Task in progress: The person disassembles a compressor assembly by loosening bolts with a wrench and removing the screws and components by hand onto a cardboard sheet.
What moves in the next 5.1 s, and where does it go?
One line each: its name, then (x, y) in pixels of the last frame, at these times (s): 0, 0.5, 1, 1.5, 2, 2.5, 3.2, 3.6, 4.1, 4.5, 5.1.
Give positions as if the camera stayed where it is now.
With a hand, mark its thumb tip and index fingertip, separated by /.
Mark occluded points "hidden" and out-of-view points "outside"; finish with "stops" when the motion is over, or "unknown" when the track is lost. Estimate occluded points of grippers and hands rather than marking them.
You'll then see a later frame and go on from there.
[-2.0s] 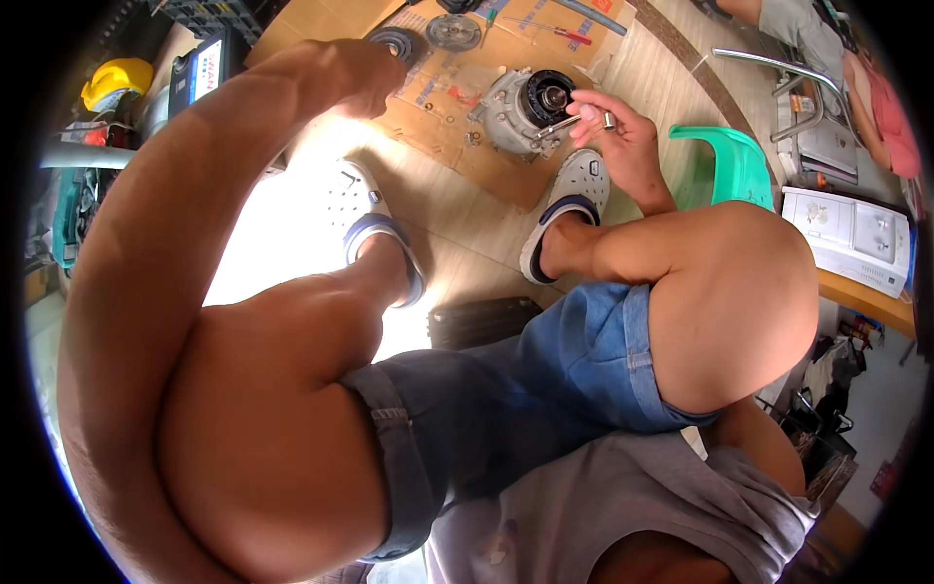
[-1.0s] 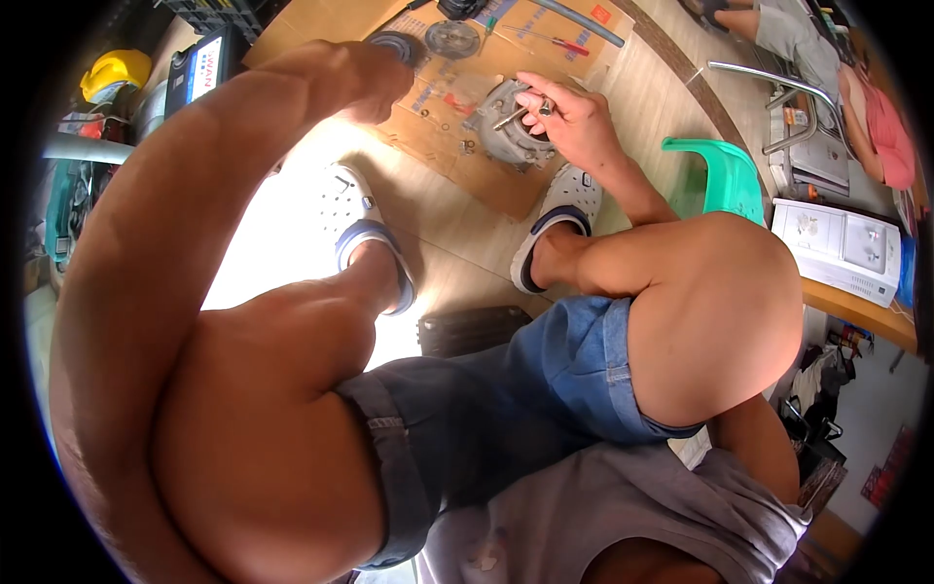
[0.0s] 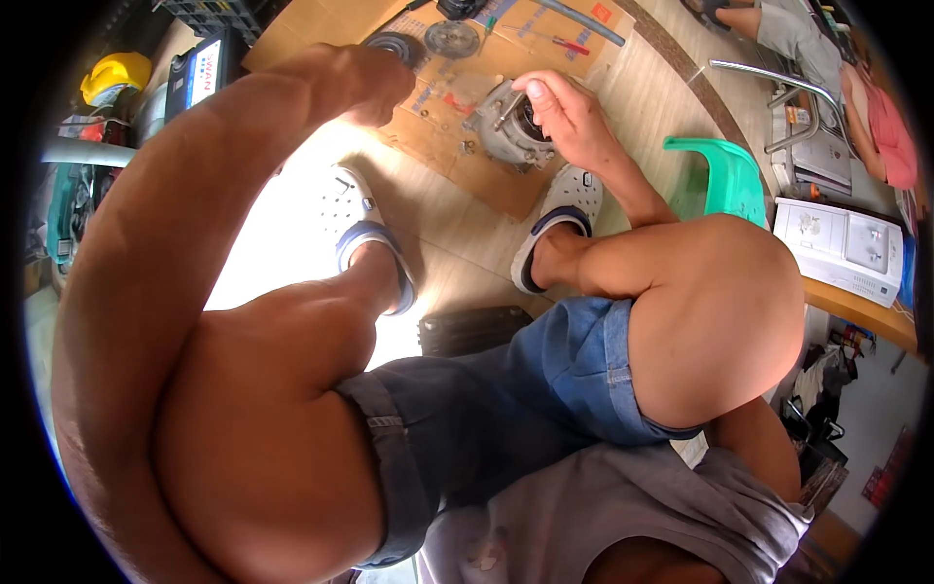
chrome socket wrench with thin shaft: (511, 108) (521, 112) (519, 105) (510, 117) (512, 119) (533, 113) (532, 109) (516, 119) (532, 111) (521, 108) (513, 119)
right hand: (531, 89)/(518, 89) (556, 71)/(527, 73) (559, 73)/(527, 69) (538, 92)/(514, 93) (539, 89)/(515, 98) (582, 79)/(545, 75) (578, 81)/(540, 78) (551, 98)/(523, 107) (569, 75)/(533, 82) (563, 80)/(537, 71) (540, 102)/(523, 99)

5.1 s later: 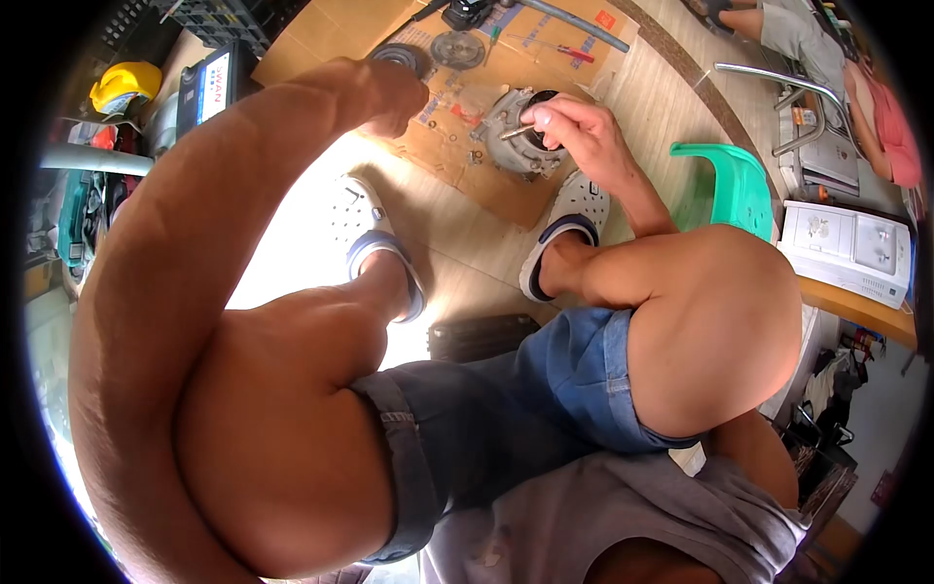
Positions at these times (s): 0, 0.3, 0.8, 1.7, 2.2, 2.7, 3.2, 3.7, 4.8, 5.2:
chrome socket wrench with thin shaft: (518, 130) (530, 118) (518, 130) (528, 116) (516, 127) (519, 127) (541, 116) (522, 122) (555, 180) (548, 183)
left hand: (392, 121)/(401, 109) (394, 121)/(403, 110) (392, 120)/(399, 112) (393, 120)/(404, 109) (391, 122)/(399, 108) (375, 128)/(379, 122) (339, 154)/(341, 137) (345, 149)/(343, 143) (412, 116)/(413, 104) (413, 117)/(416, 106)
right hand: (544, 113)/(528, 109) (562, 94)/(535, 86) (546, 115)/(529, 116) (573, 85)/(538, 84) (547, 100)/(526, 106) (552, 92)/(526, 103) (594, 78)/(556, 76) (544, 111)/(527, 88) (535, 175)/(550, 165) (532, 175)/(547, 170)

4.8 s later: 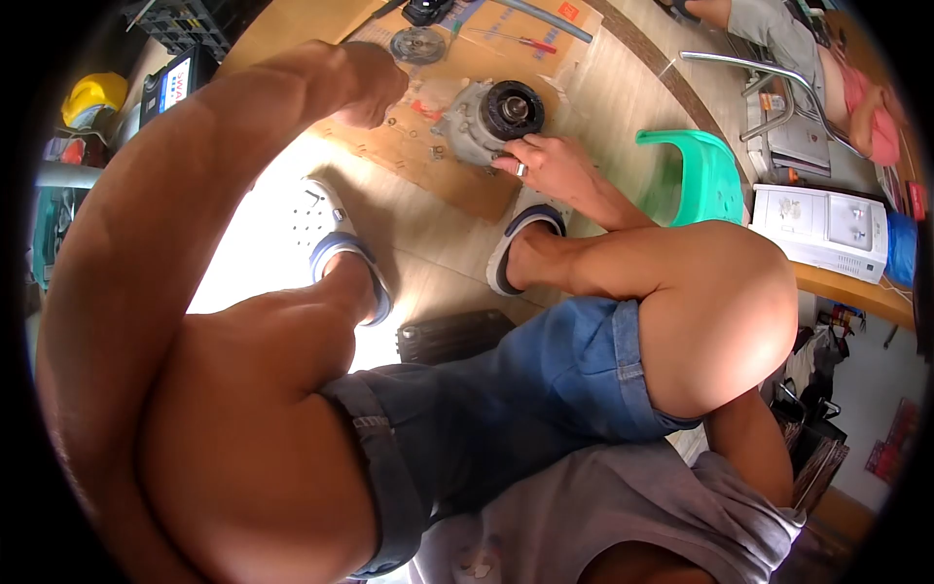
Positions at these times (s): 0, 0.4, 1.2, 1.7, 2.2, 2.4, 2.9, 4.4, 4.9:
chrome socket wrench with thin shaft: (521, 169) (513, 173) (509, 171) (510, 176) (510, 172) (511, 174) (514, 174) (535, 169) (549, 155)
right hand: (500, 166)/(515, 155) (497, 166)/(512, 160) (496, 161)/(512, 158) (497, 166)/(500, 152) (498, 161)/(506, 155) (501, 163)/(503, 154) (505, 165)/(502, 150) (521, 164)/(518, 149) (529, 155)/(532, 141)

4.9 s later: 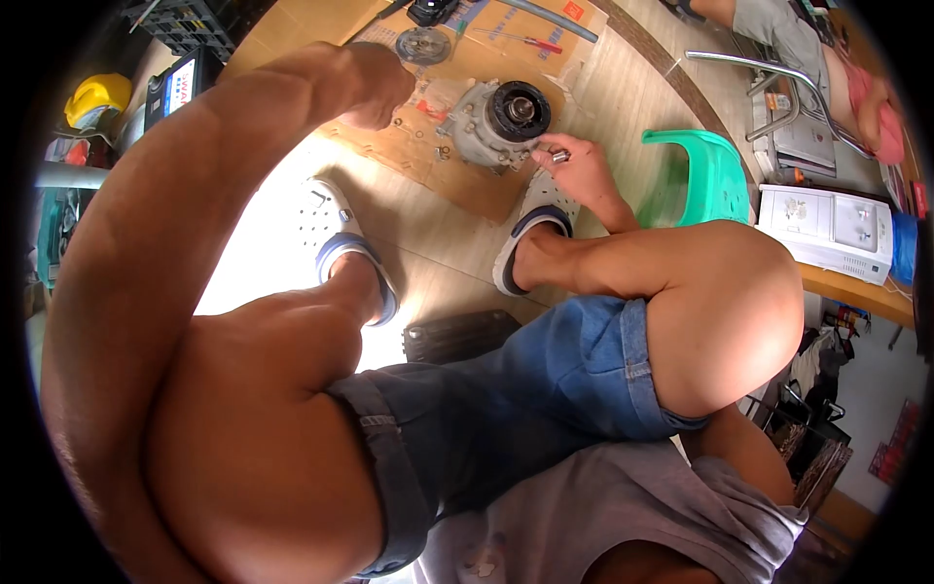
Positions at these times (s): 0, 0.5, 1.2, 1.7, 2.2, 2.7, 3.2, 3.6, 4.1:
chrome socket wrench with thin shaft: (558, 155) (556, 136) (568, 133) (562, 136) (603, 134) (592, 98) (565, 112) (565, 114) (572, 101)
left hand: (382, 108)/(385, 98) (372, 112)/(372, 103) (378, 113)/(381, 105) (386, 113)/(388, 105) (407, 106)/(408, 95) (397, 118)/(396, 109) (377, 140)/(372, 131) (448, 75)/(446, 72) (495, 75)/(511, 71)
right hand: (538, 155)/(540, 141) (542, 136)/(545, 127) (554, 134)/(551, 123) (551, 134)/(549, 121) (584, 126)/(585, 131) (579, 88)/(575, 90) (556, 109)/(549, 102) (554, 112)/(552, 105) (557, 101)/(553, 88)

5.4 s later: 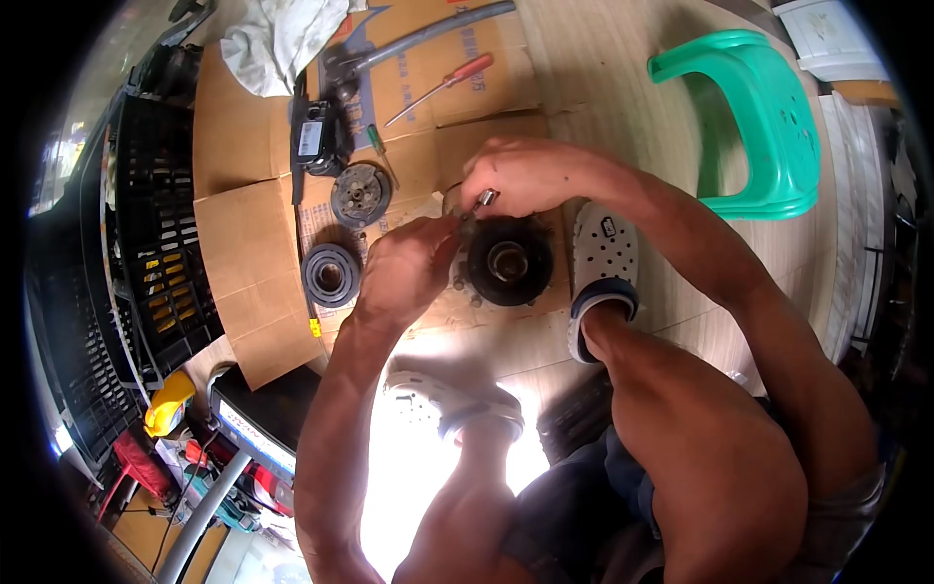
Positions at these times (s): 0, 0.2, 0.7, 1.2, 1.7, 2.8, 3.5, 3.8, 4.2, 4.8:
chrome socket wrench with thin shaft: (485, 199) (487, 196) (483, 195) (478, 195) (478, 194) (491, 191) (535, 183) (546, 190) (549, 196) (515, 169)
left hand: (450, 242)/(456, 222) (450, 236)/(454, 218) (447, 233)/(452, 214) (450, 224)/(455, 208) (446, 238)/(447, 221) (454, 239)/(459, 220) (453, 252)/(455, 225) (451, 251)/(455, 216) (451, 235)/(451, 212) (428, 299)/(436, 285)
right hand: (487, 216)/(472, 210) (489, 214)/(474, 210) (492, 213)/(477, 210) (493, 213)/(477, 208) (491, 214)/(473, 205) (492, 217)/(475, 210) (526, 215)/(509, 199) (532, 220)/(511, 200) (544, 215)/(528, 200) (497, 206)/(480, 202)

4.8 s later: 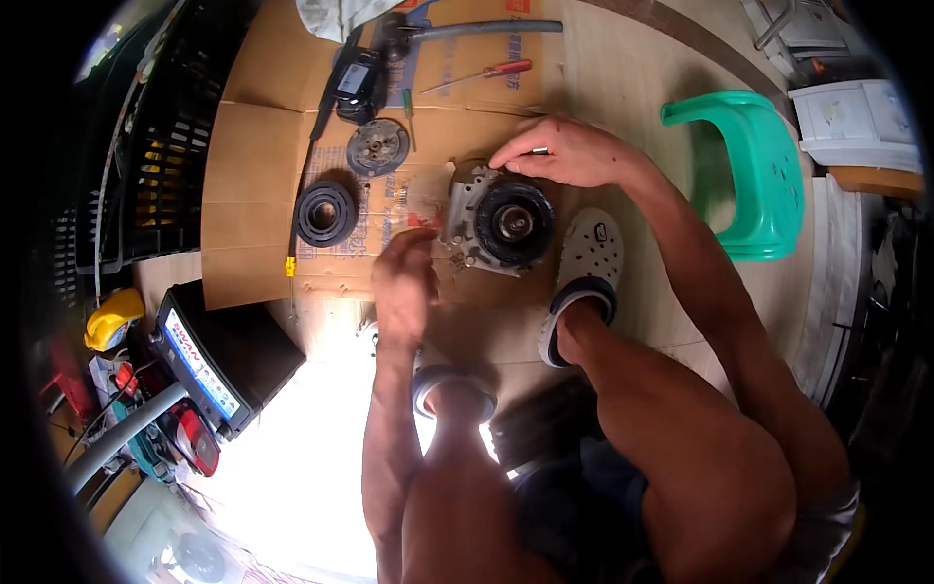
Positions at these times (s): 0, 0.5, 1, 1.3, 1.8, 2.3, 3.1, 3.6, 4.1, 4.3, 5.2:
chrome socket wrench with thin shaft: (534, 152) (499, 157) (454, 170) (447, 179) (395, 190) (384, 187) stops
left hand: (428, 241)/(437, 235) (461, 240)/(445, 243) (460, 240)/(450, 246) (457, 228)/(449, 238) (385, 245)/(391, 247) (375, 277)/(362, 268) (476, 276)/(466, 255) (472, 267)/(468, 251) (498, 303)/(505, 287) (513, 289)/(518, 268) (520, 298)/(524, 282)
right hand: (518, 167)/(502, 163) (489, 176)/(514, 166) (473, 159)/(497, 146) (447, 171)/(468, 156) (414, 195)/(411, 190) (457, 126)/(450, 122) (561, 221)/(555, 198) (580, 228)/(575, 213) (551, 271)/(548, 257) (548, 274)/(550, 260) (565, 275)/(560, 256)

